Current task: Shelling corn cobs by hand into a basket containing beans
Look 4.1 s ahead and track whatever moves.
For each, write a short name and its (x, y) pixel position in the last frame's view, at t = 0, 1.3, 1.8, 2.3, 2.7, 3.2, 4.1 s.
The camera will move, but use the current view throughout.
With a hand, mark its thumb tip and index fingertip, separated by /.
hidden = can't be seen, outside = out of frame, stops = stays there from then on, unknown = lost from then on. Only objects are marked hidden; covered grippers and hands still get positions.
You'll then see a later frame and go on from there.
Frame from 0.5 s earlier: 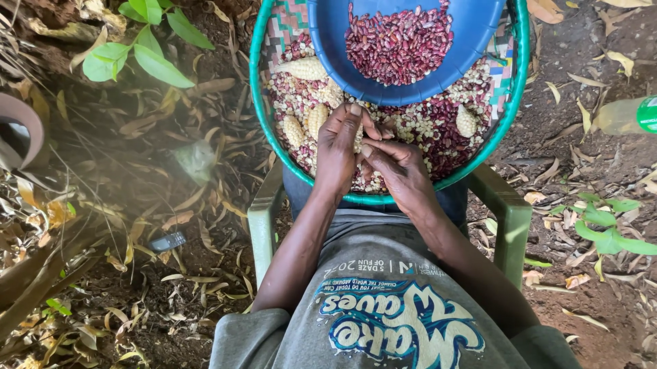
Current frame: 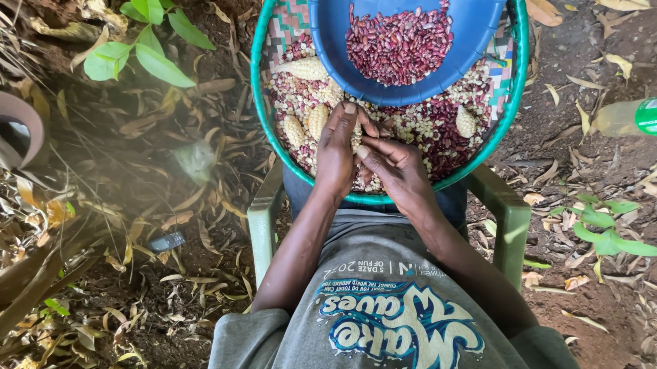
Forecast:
small partly shelled corn cob: (356, 133) (341, 129) (308, 117) hidden hidden hidden hidden
large pale corn cob: (305, 69) (305, 69) (305, 69) (305, 69) (305, 69) (312, 71) (368, 132)
left hand: (349, 104)/(371, 119) (328, 102)/(354, 109) (288, 94)/(315, 89) (184, 59)/(199, 51) (187, 72)/(170, 53) (316, 82)/(311, 54) (367, 145)/(370, 103)
right hand: (358, 153)/(350, 138) (366, 150)/(354, 135) (379, 158)/(367, 137) (397, 150)/(385, 139) (392, 162)/(386, 134) (376, 164)/(368, 140) (372, 145)/(365, 116)

